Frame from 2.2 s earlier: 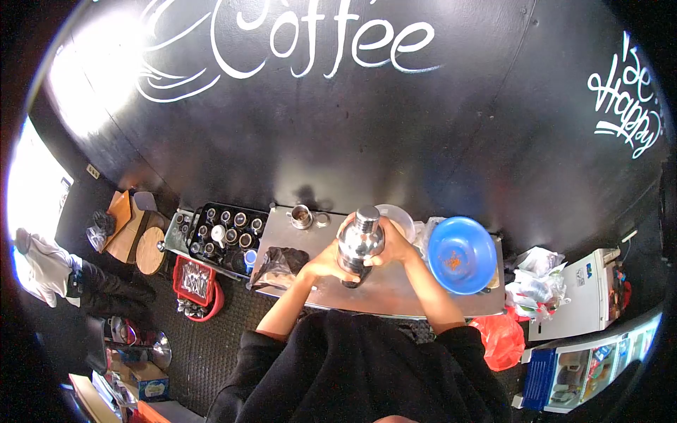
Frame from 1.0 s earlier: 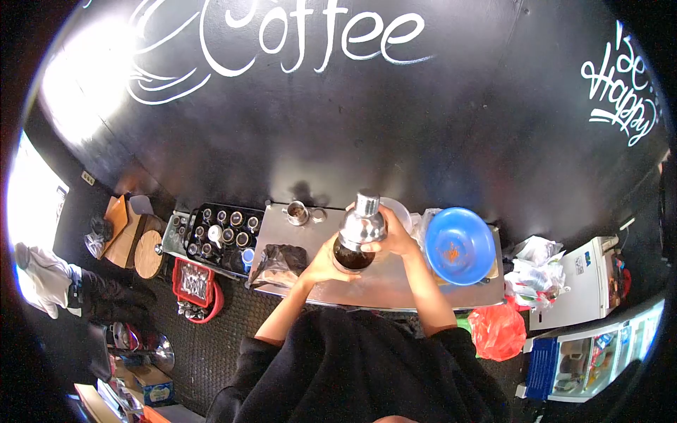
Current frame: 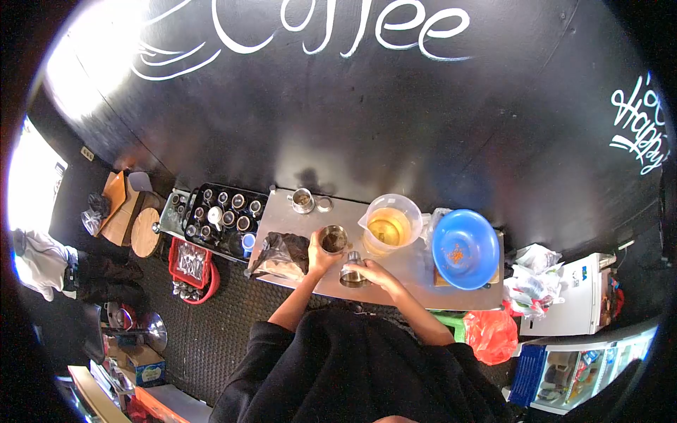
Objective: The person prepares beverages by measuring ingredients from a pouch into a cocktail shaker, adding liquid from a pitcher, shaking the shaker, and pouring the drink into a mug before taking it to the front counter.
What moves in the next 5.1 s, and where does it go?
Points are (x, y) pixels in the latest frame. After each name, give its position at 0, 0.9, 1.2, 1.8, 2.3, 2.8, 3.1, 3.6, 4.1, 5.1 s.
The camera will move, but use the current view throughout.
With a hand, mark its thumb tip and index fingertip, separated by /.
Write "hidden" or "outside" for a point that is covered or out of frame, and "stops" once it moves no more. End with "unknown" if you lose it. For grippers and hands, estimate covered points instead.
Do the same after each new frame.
steel cocktail shaker lid: (353, 271) hidden hidden (363, 261) stops
black mug with white interior: (206, 232) (206, 232) (206, 232) (206, 232) (206, 232) (205, 231) (199, 228) (196, 230) (230, 235) (331, 274)
left hand: (345, 251)/(324, 228) (281, 264)/(272, 238) (226, 267)/(219, 249) (207, 263)/(198, 249) (196, 257)/(198, 238) (199, 266)/(204, 251) (188, 247)/(186, 234) (198, 243)/(186, 218) (246, 250)/(221, 216) (332, 290)/(328, 257)
right hand: (345, 266)/(353, 270) (332, 263)/(356, 237) (275, 251)/(305, 230) (204, 244)/(209, 234) (219, 240)/(220, 234) (212, 237)/(215, 235) (210, 226)/(211, 229) (214, 238)/(211, 242) (258, 255)/(257, 260) (342, 274)/(352, 255)

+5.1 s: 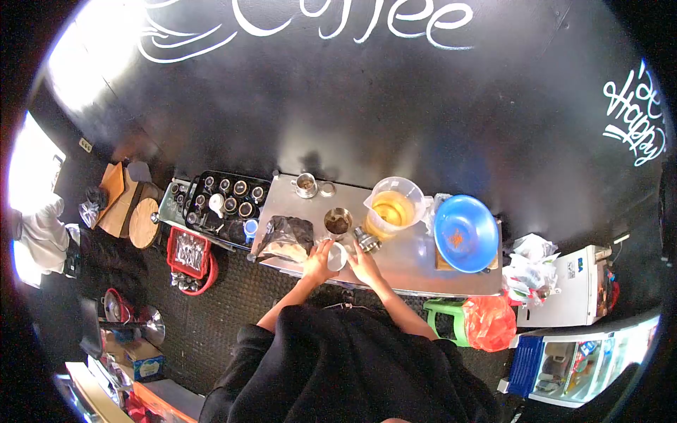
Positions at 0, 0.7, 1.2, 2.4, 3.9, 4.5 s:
steel cocktail shaker body: (337, 222) (339, 222) (368, 236) (349, 264) (355, 274) (355, 275)
left hand: (336, 273)/(333, 239) (336, 271)/(315, 240) stops
right hand: (346, 257)/(356, 238) (326, 235)/(350, 205) (349, 252)/(372, 221) (345, 273)/(358, 245) (343, 276)/(353, 250) (343, 276)/(353, 251)

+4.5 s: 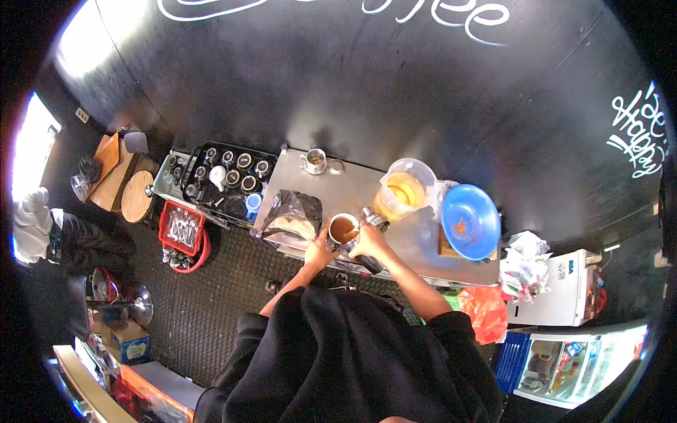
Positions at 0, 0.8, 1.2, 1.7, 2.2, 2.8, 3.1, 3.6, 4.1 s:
steel cocktail shaker body: (363, 255) (362, 256) (363, 256) (364, 256) (362, 226) (348, 181) stops
left hand: (337, 254)/(327, 218) (336, 253)/(327, 221) (335, 253)/(327, 223) (336, 252)/(326, 222) (337, 248)/(329, 224) (335, 244)/(328, 238) (333, 240)/(325, 236) (333, 238)/(328, 237) (335, 232)/(331, 229)
right hand: (352, 255)/(362, 230) (352, 257)/(361, 232) (352, 257)/(361, 237) (352, 257)/(361, 232) (356, 237)/(367, 209) (339, 191)/(360, 167) (338, 195)/(364, 166) (347, 247)/(346, 209) (352, 237)/(350, 199)

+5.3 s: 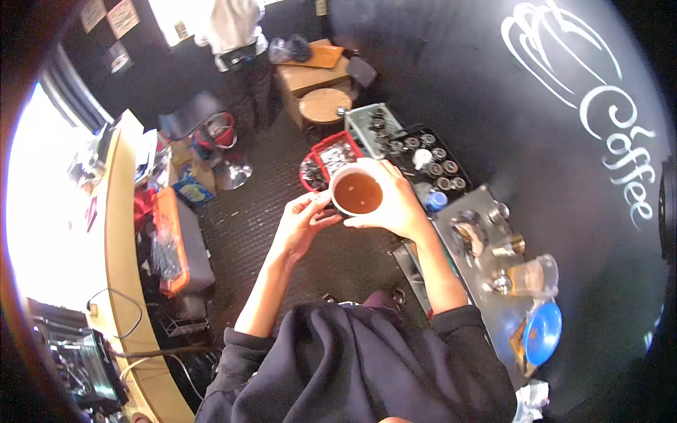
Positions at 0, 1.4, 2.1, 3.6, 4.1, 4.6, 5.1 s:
black mug with white interior: (357, 192) (81, 188) (70, 210) (64, 227) (63, 233) (61, 233) (56, 226)
left hand: (322, 199)/(329, 197) (87, 206)/(91, 207) (76, 223)/(80, 226) (72, 236)/(73, 239) (70, 242)/(71, 243) (68, 242)/(71, 247) (70, 222)/(68, 232)
right hand: (353, 220)/(360, 165) (94, 200)/(87, 181) (77, 216)/(72, 207) (71, 229)/(65, 219) (70, 232)/(67, 227) (69, 234)/(66, 228) (73, 221)/(71, 216)

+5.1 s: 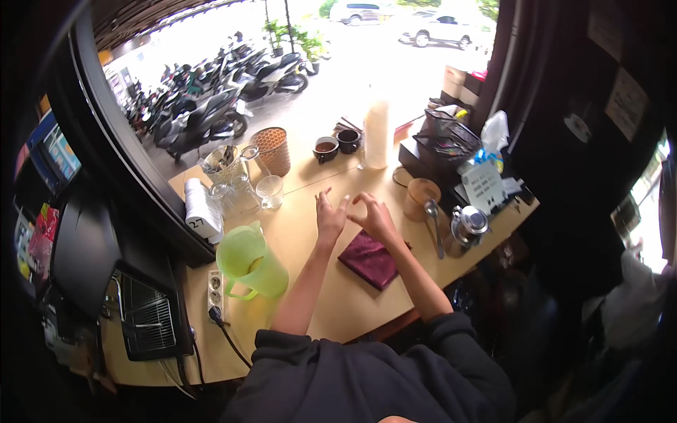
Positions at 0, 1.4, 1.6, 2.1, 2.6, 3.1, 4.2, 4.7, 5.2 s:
left hand: (347, 197)/(329, 188) outside outside outside unknown
right hand: (350, 217)/(358, 202) outside outside outside unknown

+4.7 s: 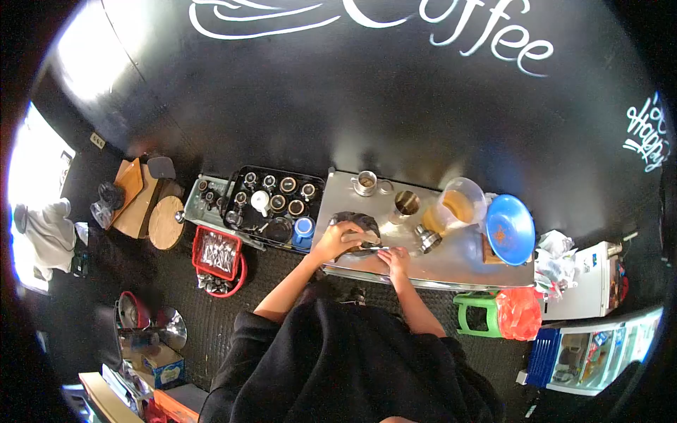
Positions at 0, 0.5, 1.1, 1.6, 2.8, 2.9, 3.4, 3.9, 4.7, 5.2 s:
steel cocktail shaker body: (406, 204) (406, 204) (406, 204) (406, 204) (406, 204) (406, 204) (406, 204) (405, 202) (409, 163) (396, 156)
black mug with white interior: (241, 198) (241, 198) (241, 198) (241, 198) (327, 186) (354, 191) (390, 176) (366, 182) (376, 178) (374, 178)
metal spoon: (369, 246) (275, 219) hidden hidden hidden hidden hidden hidden hidden hidden
left hand: (359, 244)/(361, 233) (281, 221)/(281, 214) (235, 223)/(232, 213) (237, 234)/(227, 218) (323, 221)/(343, 163) (348, 226)/(368, 166) (393, 204)/(388, 161) (373, 206)/(359, 167) (376, 208)/(377, 160) (382, 206)/(375, 154)
right hand: (390, 246)/(394, 246) (382, 218)/(386, 208) (251, 215)/(250, 213) (244, 212)/(250, 214) (347, 215)/(342, 215) (370, 221)/(362, 222) (412, 220)/(401, 222) (389, 208)/(423, 192) (400, 178)/(421, 137) (395, 177)/(399, 125)

